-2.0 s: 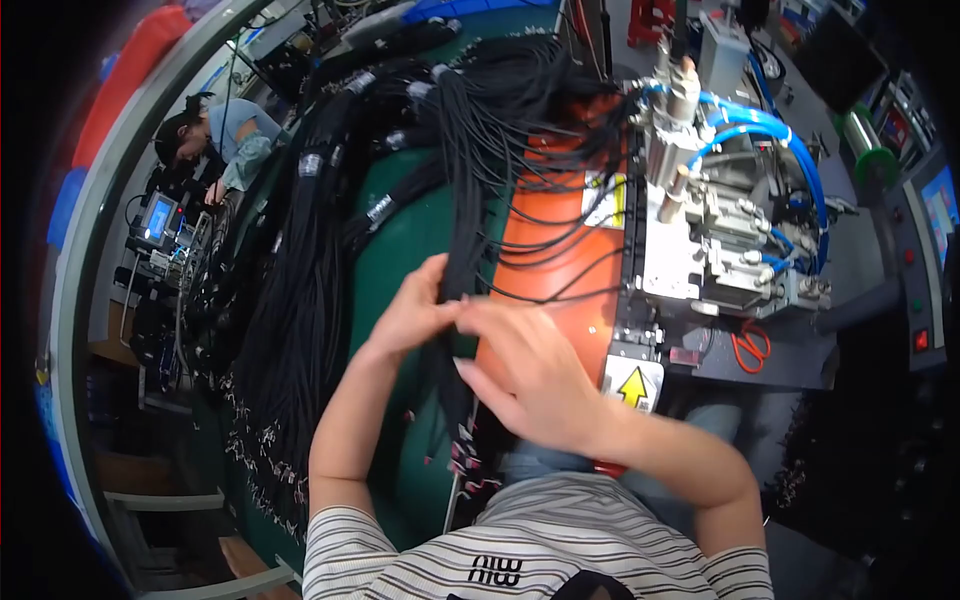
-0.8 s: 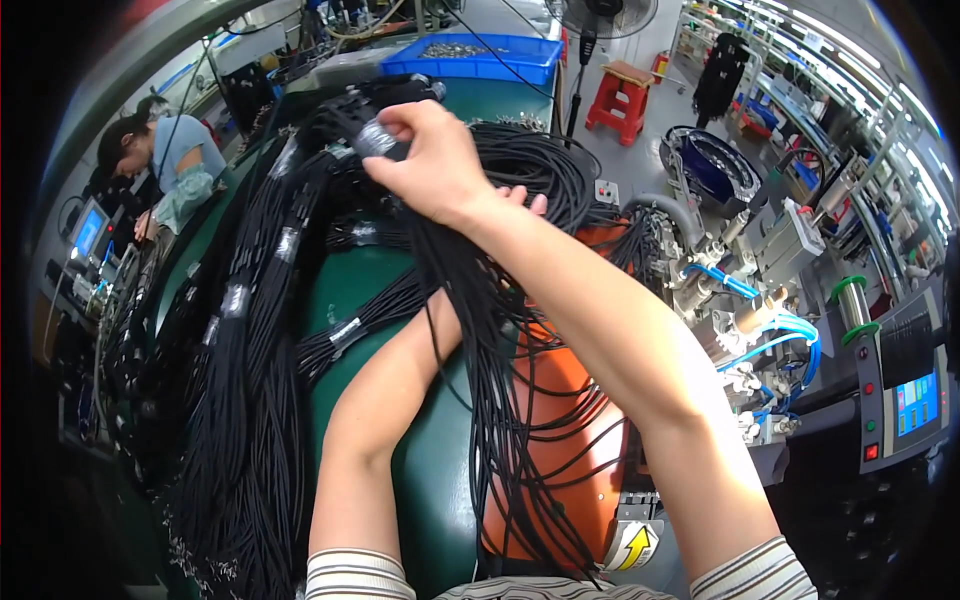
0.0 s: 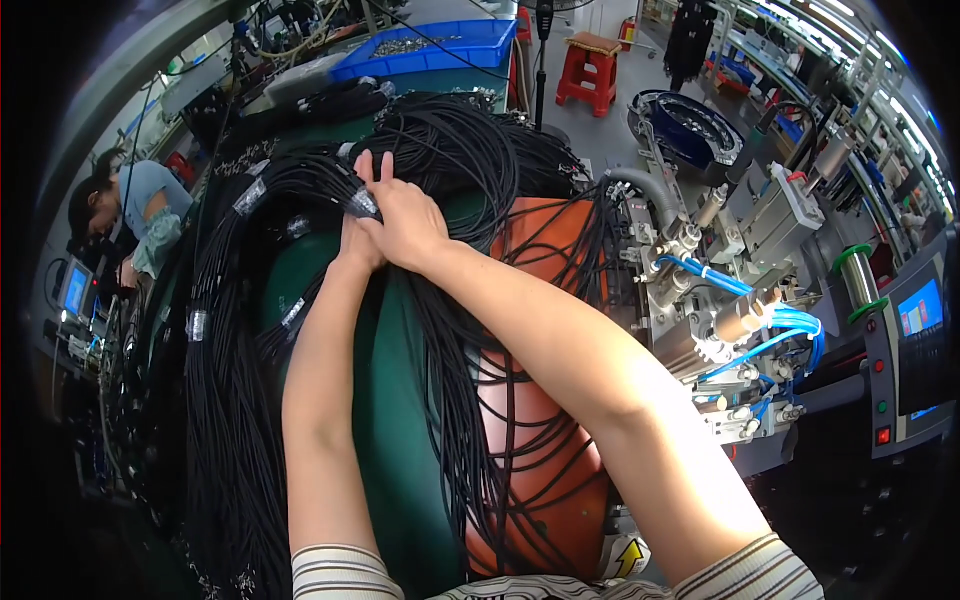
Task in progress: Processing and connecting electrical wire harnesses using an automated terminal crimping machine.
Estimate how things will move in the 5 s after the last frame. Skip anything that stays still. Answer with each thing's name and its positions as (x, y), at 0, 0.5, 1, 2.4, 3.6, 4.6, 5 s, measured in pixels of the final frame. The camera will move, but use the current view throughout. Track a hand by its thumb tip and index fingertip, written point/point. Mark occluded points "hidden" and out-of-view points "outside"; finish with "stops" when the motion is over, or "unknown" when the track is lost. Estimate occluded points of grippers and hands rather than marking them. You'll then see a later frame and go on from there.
taped bundle of black cables: (427, 307) (442, 356) (448, 378) (443, 368) stops
loose bunch of black cables with connectors: (582, 240) (582, 240) (582, 240) (528, 185) (531, 190) (519, 225) (519, 225)
left hand: (394, 201)/(375, 157) (363, 283)/(367, 297) (559, 221)/(538, 205) (526, 135)/(530, 117) (545, 149)/(540, 132) (495, 278)/(477, 257) (580, 254)/(568, 262)
right hand: (355, 221)/(366, 176) (364, 255)/(374, 236) (536, 557)/(541, 542) (552, 577)/(542, 557) (552, 571)/(546, 555) (537, 559)/(539, 540) (524, 559)/(530, 539)

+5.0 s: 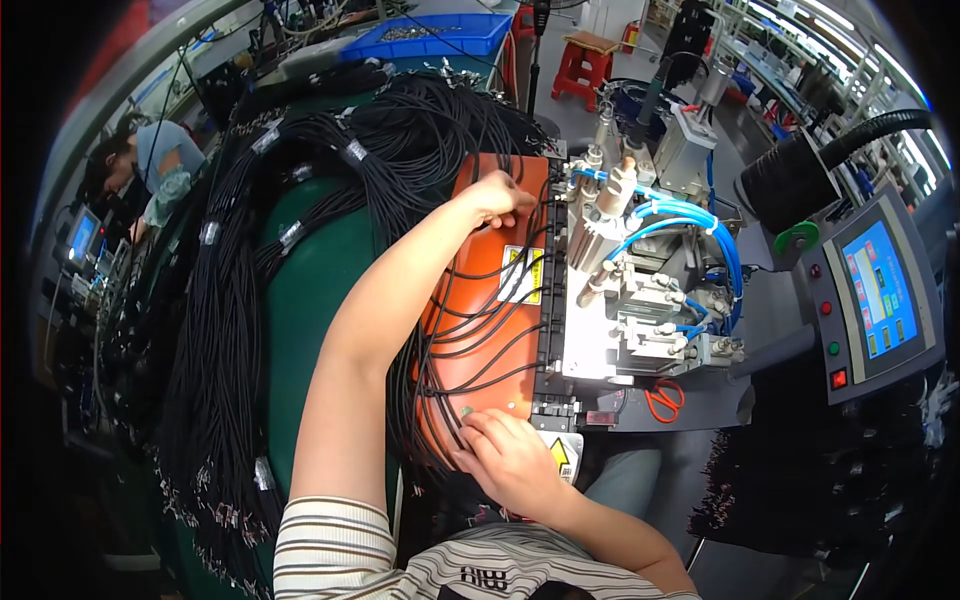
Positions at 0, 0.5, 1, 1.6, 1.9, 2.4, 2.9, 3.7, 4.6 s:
taped bundle of black cables: (393, 232) (393, 232) (406, 326) (387, 323) (387, 323) (448, 337) (479, 329) (496, 331) (499, 332)
loose bunch of black cables with connectors: (473, 138) (497, 165) (482, 170) (482, 170) (482, 170) (482, 170) hidden hidden hidden
left hand: (536, 200)/(526, 207) (512, 156)/(497, 159) (411, 374)/(369, 318) (391, 374)/(368, 349) (389, 373)/(363, 335) (499, 437)/(527, 413) (527, 430)/(552, 409) (555, 436)/(572, 410) (564, 434)/(572, 415)
right hand: (461, 456)/(466, 431) (456, 460)/(461, 433) (407, 479)/(413, 429) (420, 460)/(414, 425) (409, 450)/(405, 419) (527, 436)/(479, 454) (571, 425)/(568, 405) (590, 414)/(586, 398) (601, 421)/(586, 413)

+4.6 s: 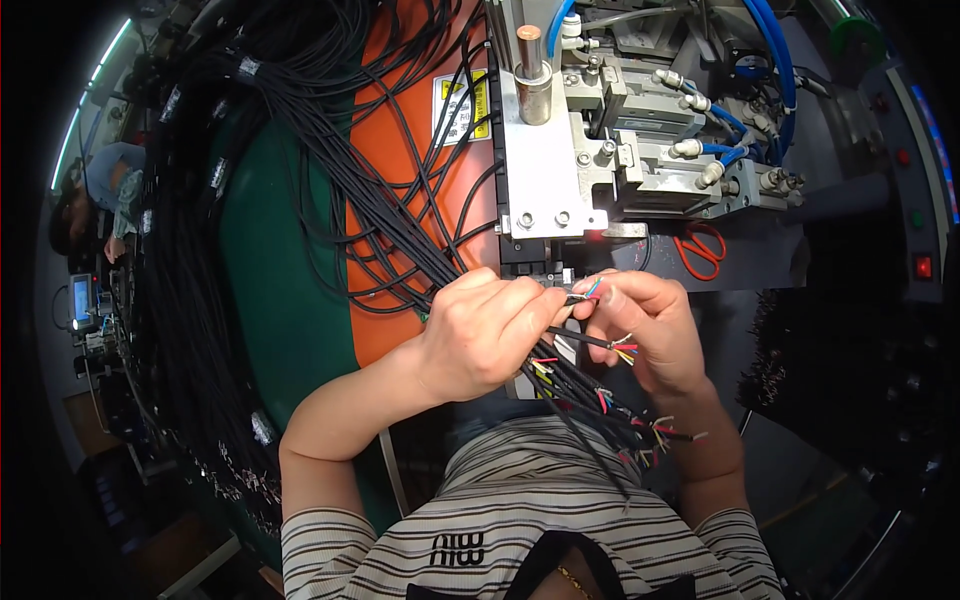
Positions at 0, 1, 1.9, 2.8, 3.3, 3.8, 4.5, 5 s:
taped bundle of black cables: (375, 202) (381, 204) (374, 200) (370, 198) (363, 193) (362, 187) (370, 190) (371, 191)
left hand: (554, 320)/(559, 293) (539, 334)/(544, 306) (526, 321)/(549, 271) (538, 319)/(562, 278) (497, 306)/(524, 277) (529, 326)/(536, 292) (551, 332)/(553, 288) (546, 303)/(549, 281)
right hand: (603, 299)/(581, 287) (584, 299)/(594, 297) (584, 281)/(588, 274) (589, 280)/(587, 274) (579, 282)/(584, 277) (554, 297)/(551, 283) (571, 290)/(566, 277) (590, 293)/(564, 276)

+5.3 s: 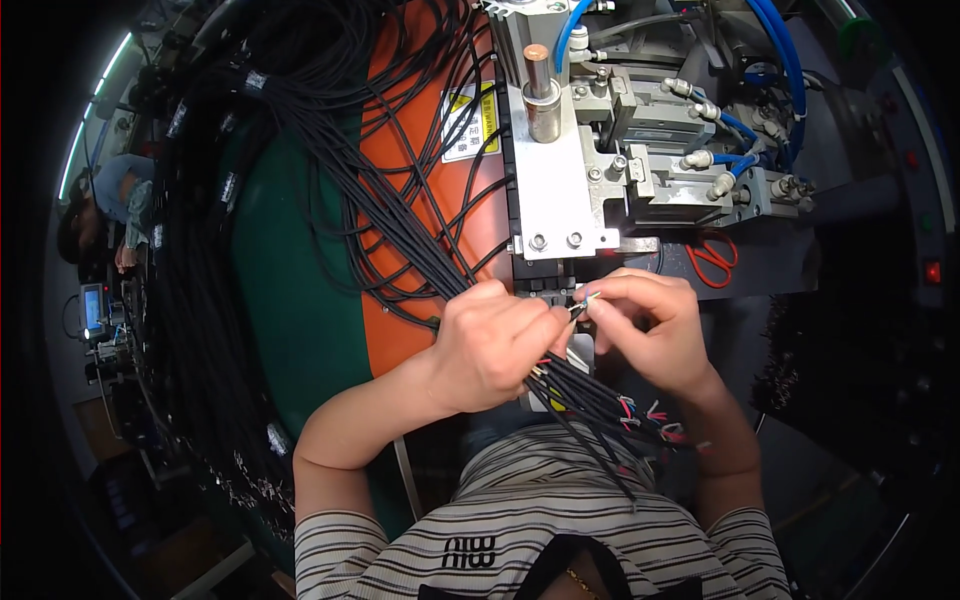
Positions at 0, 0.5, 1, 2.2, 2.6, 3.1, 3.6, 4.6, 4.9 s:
left hand: (549, 341)/(559, 318) (539, 337)/(559, 286) (549, 331)/(573, 291) (543, 334)/(544, 314) (558, 343)/(573, 307) (556, 322)/(564, 305) (562, 339)/(560, 328) (540, 337)/(585, 290) (533, 331)/(561, 291)
right hand: (594, 305)/(583, 294) (597, 295)/(600, 295) (592, 293)/(597, 291) (579, 326)/(566, 304) (600, 295)/(584, 288) (599, 307)/(574, 299) (597, 315)/(590, 312) (596, 290)/(596, 282) (594, 289)/(594, 282)

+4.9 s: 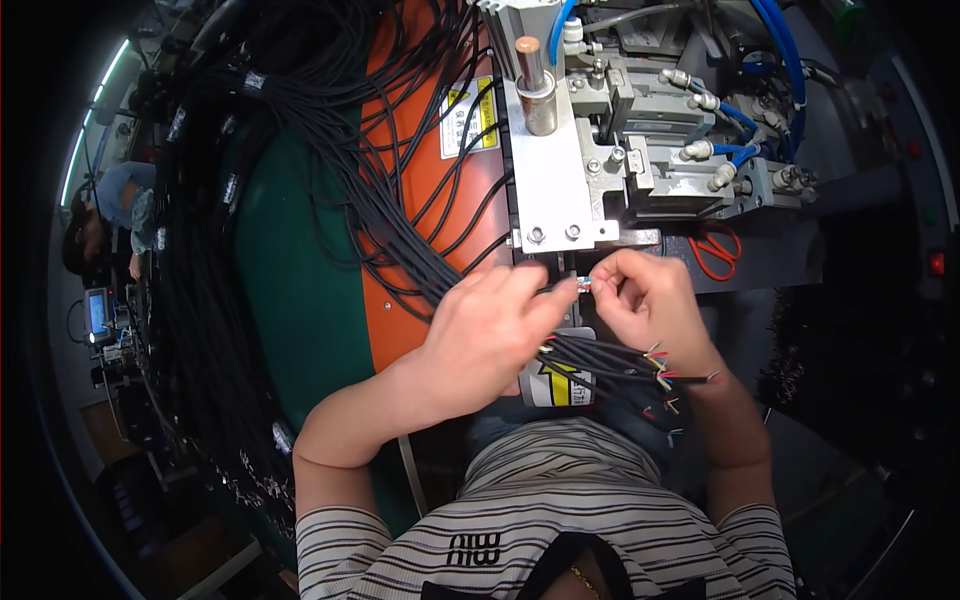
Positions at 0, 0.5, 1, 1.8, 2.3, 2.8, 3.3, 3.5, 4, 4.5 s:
left hand: (535, 328)/(562, 287) (543, 331)/(553, 296) (557, 339)/(557, 308) (547, 332)/(565, 289) (549, 337)/(564, 292) (539, 338)/(561, 282) (546, 338)/(582, 285) (529, 326)/(558, 287) (548, 352)/(559, 314) (552, 359)/(548, 297)
right hand: (596, 285)/(595, 277) (599, 332)/(589, 308) (580, 316)/(582, 292) (601, 304)/(581, 292) (602, 300)/(606, 301) (597, 289)/(600, 288) (599, 283)/(601, 279) (594, 284)/(599, 282) (588, 345)/(573, 305) (598, 315)/(592, 288)

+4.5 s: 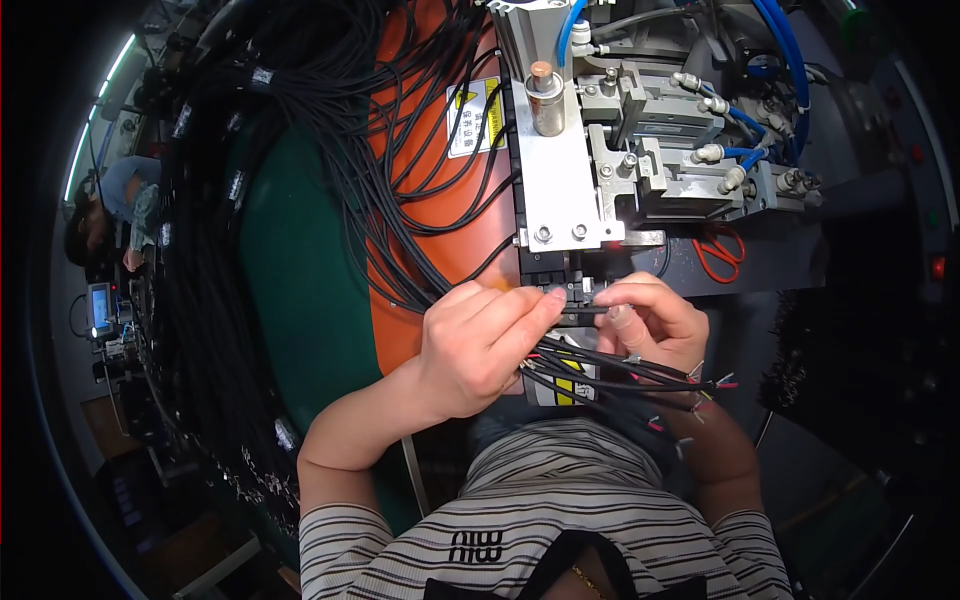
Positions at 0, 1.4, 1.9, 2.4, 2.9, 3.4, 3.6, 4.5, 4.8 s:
left hand: (558, 357)/(555, 295) (571, 318)/(576, 295) (564, 327)/(570, 294) (551, 336)/(570, 279) (547, 335)/(572, 282) (559, 323)/(584, 286) (553, 324)/(580, 286) (501, 364)/(518, 314) (549, 344)/(567, 303)
right hand: (605, 314)/(599, 287) (607, 302)/(588, 298) (603, 302)/(598, 290) (605, 289)/(609, 285) (605, 291)/(607, 288) (607, 286)/(610, 280) (606, 282)/(611, 279) (590, 351)/(571, 307) (579, 339)/(566, 321)

